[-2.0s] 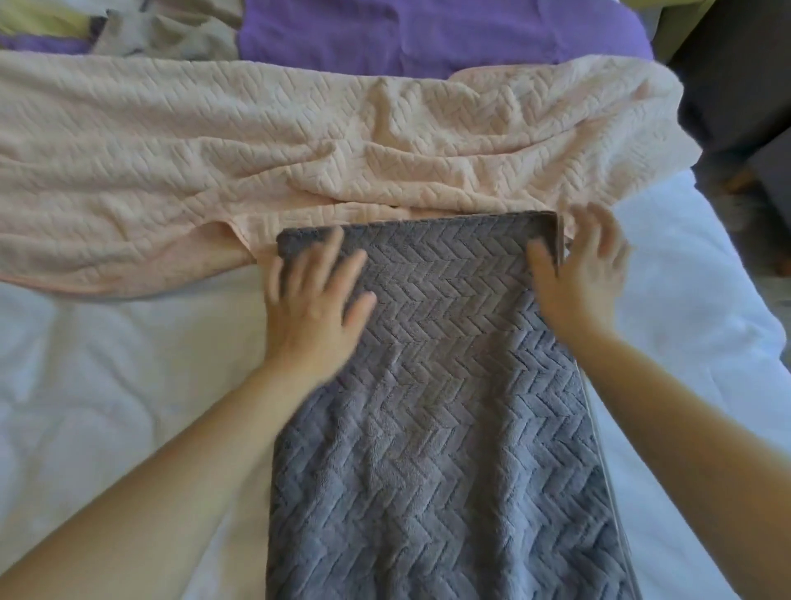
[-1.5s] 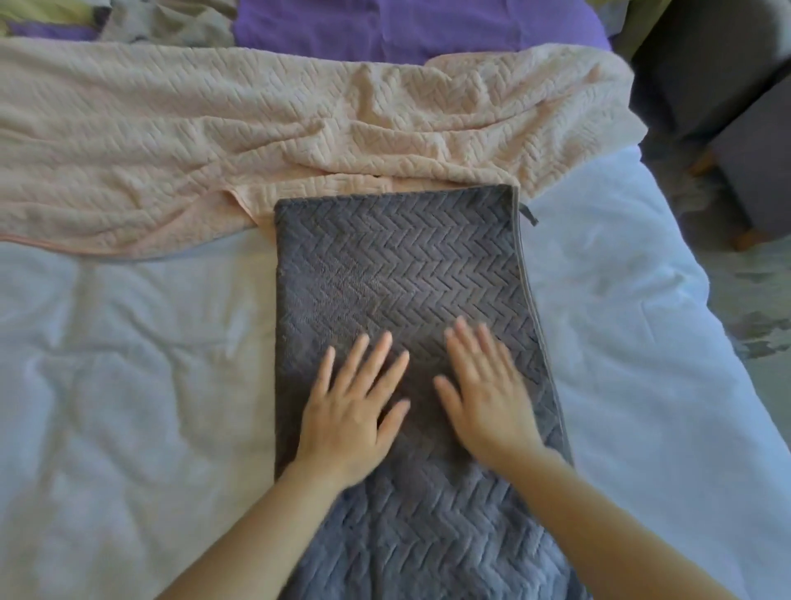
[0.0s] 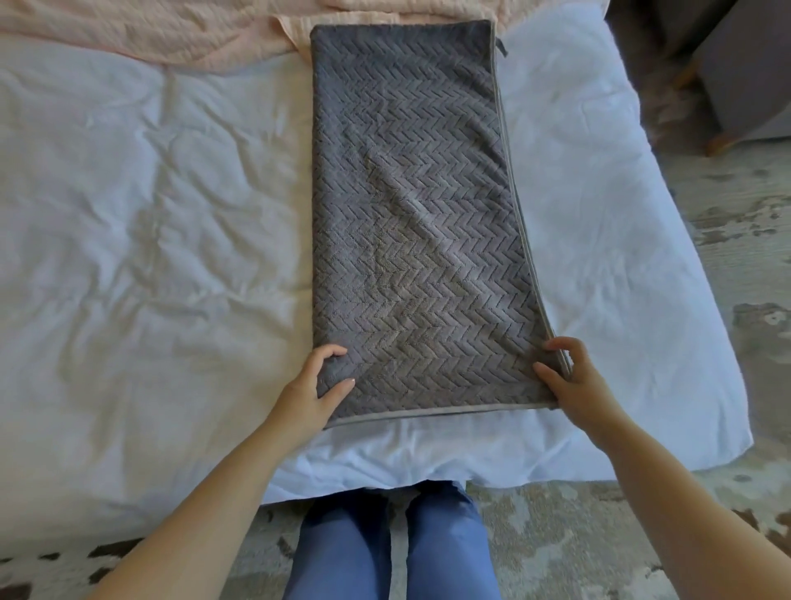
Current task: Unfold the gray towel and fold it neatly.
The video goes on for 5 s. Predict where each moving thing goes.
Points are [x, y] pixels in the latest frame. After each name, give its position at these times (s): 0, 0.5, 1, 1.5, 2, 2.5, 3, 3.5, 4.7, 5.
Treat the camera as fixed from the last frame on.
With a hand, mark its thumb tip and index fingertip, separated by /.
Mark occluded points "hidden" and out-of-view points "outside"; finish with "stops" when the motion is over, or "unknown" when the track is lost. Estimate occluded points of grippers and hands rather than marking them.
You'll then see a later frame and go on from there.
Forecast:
gray towel: [420, 216] [416, 197] [418, 165] [414, 159] [415, 154] [412, 142] [412, 142] [412, 155] stops
left hand: [353, 380]/[349, 354] [330, 356]/[334, 314] [313, 163]/[316, 173] [335, 145]/[314, 135] [349, 136]/[341, 143] [400, 186]/[401, 169] [364, 227]/[359, 176] [349, 257]/[356, 211] [322, 79]/[313, 84] [327, 81]/[309, 96]
right hand: [536, 364]/[543, 351] [554, 355]/[539, 314] [533, 166]/[537, 175] [502, 142]/[514, 152] [491, 130]/[496, 133] [426, 157]/[426, 131] [482, 196]/[491, 154] [501, 248]/[484, 204] [499, 86]/[501, 106] [493, 91]/[516, 91]

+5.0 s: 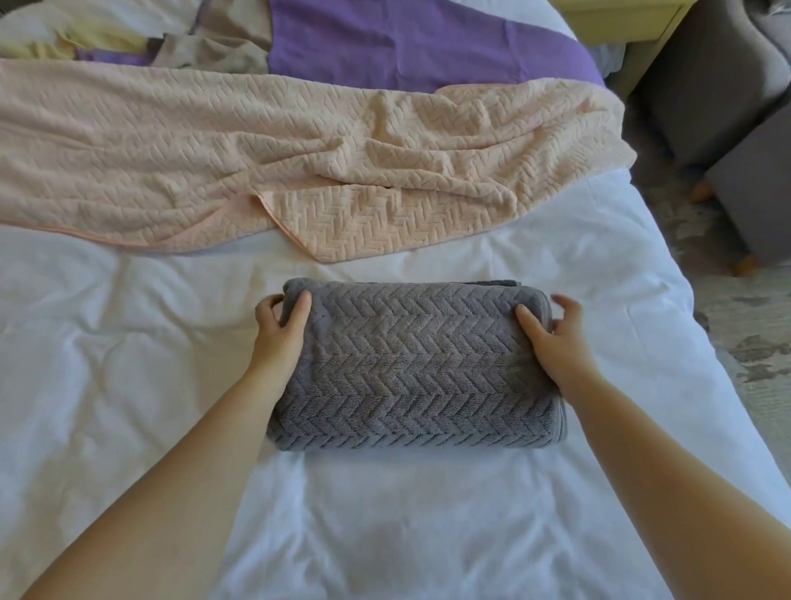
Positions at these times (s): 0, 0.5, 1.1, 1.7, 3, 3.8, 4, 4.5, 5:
gray towel: [418, 364] [419, 356] [409, 351] [413, 361] [616, 588] outside outside [604, 454] [604, 454]
left hand: [307, 294]/[286, 296] [323, 283]/[297, 295] [378, 319]/[359, 277] [322, 325]/[305, 339] outside/[536, 589] [609, 492]/[522, 454] [608, 476]/[585, 462] [664, 506]/[650, 443] outside/[649, 544]
right hand: [518, 307]/[546, 296] [500, 282]/[519, 288] [450, 315]/[463, 275] [504, 375]/[541, 370] outside/[728, 577] outside/[764, 537] [725, 554]/[752, 485] [715, 570]/[725, 500] outside

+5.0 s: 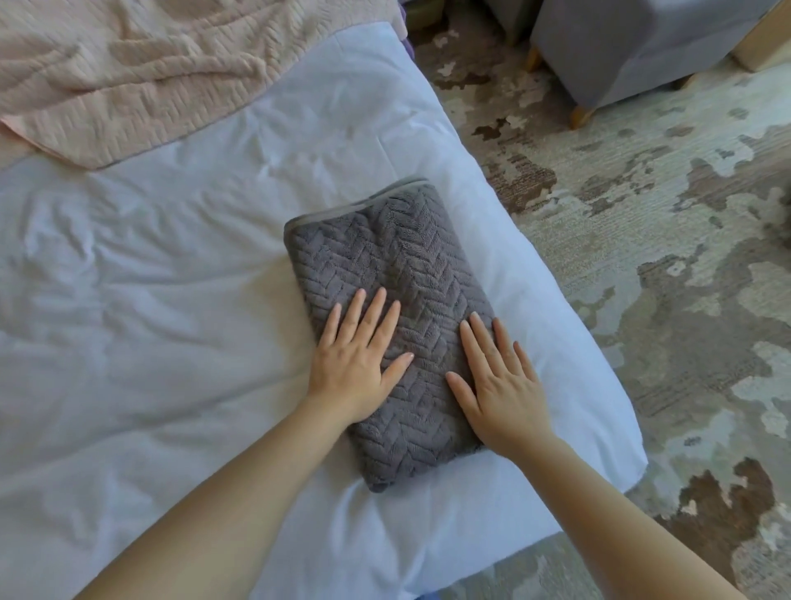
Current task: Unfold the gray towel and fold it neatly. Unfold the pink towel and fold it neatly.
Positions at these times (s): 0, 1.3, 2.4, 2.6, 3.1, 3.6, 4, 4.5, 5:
pink towel: [136, 68] [136, 68] [60, 119] [63, 100] [30, 93] [96, 188] [17, 117] outside [67, 183]
left hand: [406, 354]/[389, 300] [9, 273]/outside outside outside unknown
right hand: [452, 372]/[468, 319] [125, 225]/[131, 198] outside outside unknown

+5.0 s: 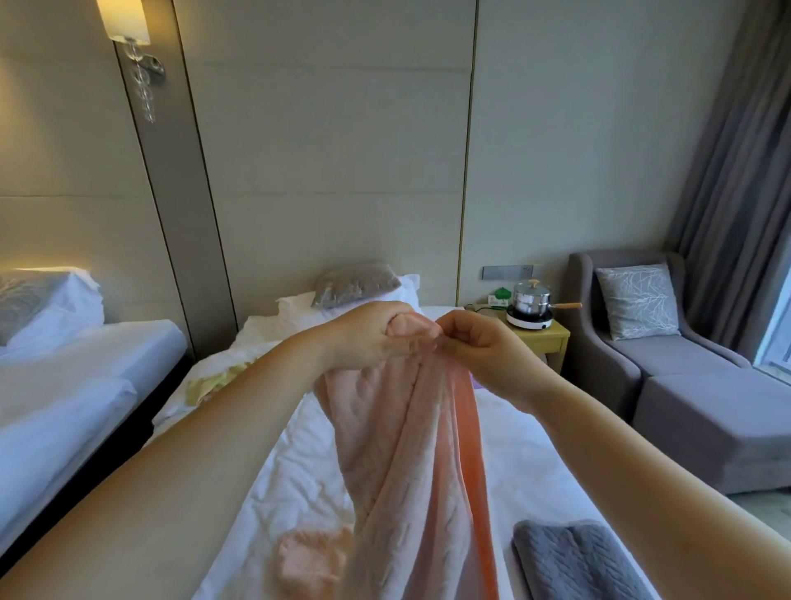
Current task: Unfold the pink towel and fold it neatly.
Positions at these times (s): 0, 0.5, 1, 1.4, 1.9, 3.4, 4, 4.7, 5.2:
pink towel: [414, 476] [405, 420] [387, 449] [378, 452] [394, 471] [379, 477] [417, 476] [418, 482] [360, 490]
left hand: [444, 338]/[440, 336] [394, 221]/[383, 213] [396, 311]/[385, 319] [374, 300]/[381, 302] [402, 368]/[397, 322] [349, 374]/[318, 371] [389, 366]/[377, 357] [391, 442]/[377, 456] [338, 379]/[326, 381]
right hand: [432, 337]/[427, 344] [445, 379]/[439, 377] [412, 327]/[390, 322] [432, 398]/[448, 399] [412, 352]/[403, 355] [414, 365]/[419, 355] [472, 369]/[480, 362] [490, 309]/[490, 314] [360, 371]/[362, 373]

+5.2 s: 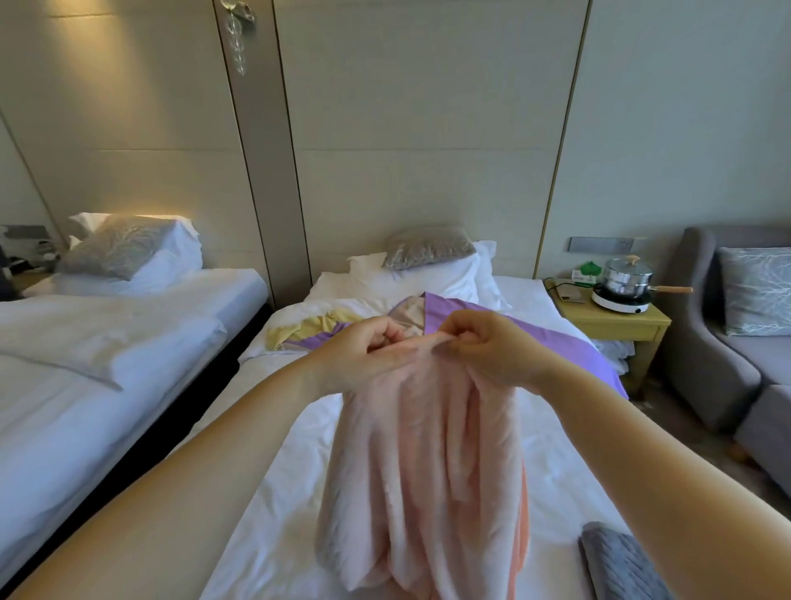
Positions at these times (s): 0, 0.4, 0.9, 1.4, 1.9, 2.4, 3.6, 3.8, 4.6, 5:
pink towel: [426, 464] [358, 445] [358, 485] [422, 359] [390, 258] [337, 426] outside outside outside [372, 574]
left hand: [415, 351]/[402, 351] [293, 400]/[267, 413] [315, 387]/[308, 397] [349, 269]/[352, 268] [323, 178]/[330, 169] [255, 458]/[265, 449] outside outside [407, 593]/[409, 558] [423, 543]/[422, 523]
right hand: [439, 344]/[441, 347] [425, 316]/[426, 321] [445, 428]/[461, 433] [485, 290]/[483, 294] [477, 221]/[480, 211] [459, 502]/[451, 491] outside outside outside [513, 580]/[519, 576]

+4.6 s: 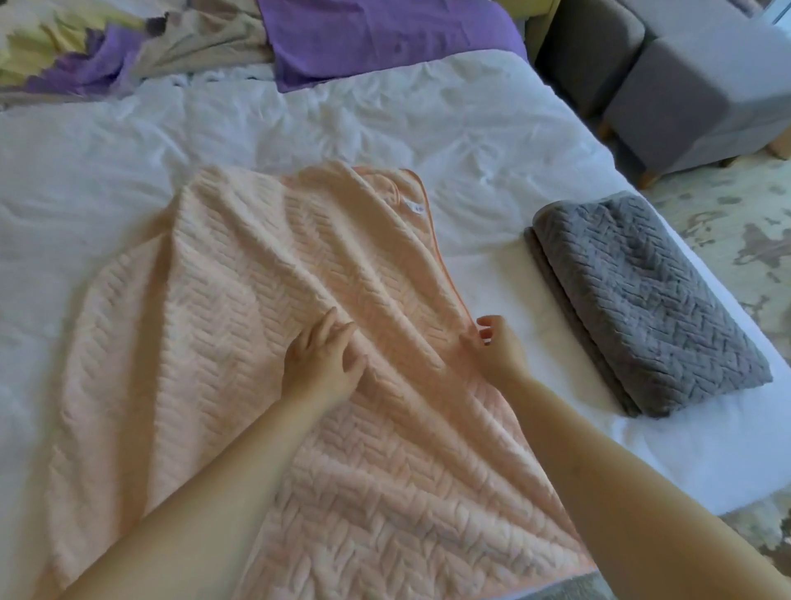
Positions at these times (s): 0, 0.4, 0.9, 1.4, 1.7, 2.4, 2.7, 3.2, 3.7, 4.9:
pink towel: [303, 396] [312, 352] [328, 295] [331, 260] [342, 254] [344, 261] [350, 256] [318, 267] [287, 275] [249, 269]
left hand: [363, 353]/[353, 318] [364, 297]/[355, 277] [355, 203]/[348, 188] [350, 168]/[343, 153] [354, 159]/[349, 155] [348, 172]/[341, 175] [329, 162]/[302, 179] [250, 167]/[245, 172] [208, 205]/[226, 182] [43, 160]/[49, 164]
right hand: [463, 330]/[477, 319] [473, 292]/[478, 286] [408, 191]/[410, 192] [409, 169]/[410, 166] [419, 151]/[421, 151] [415, 159]/[413, 164] [440, 146]/[442, 139] [295, 177]/[289, 175] [271, 198]/[262, 199] [237, 181]/[243, 182]

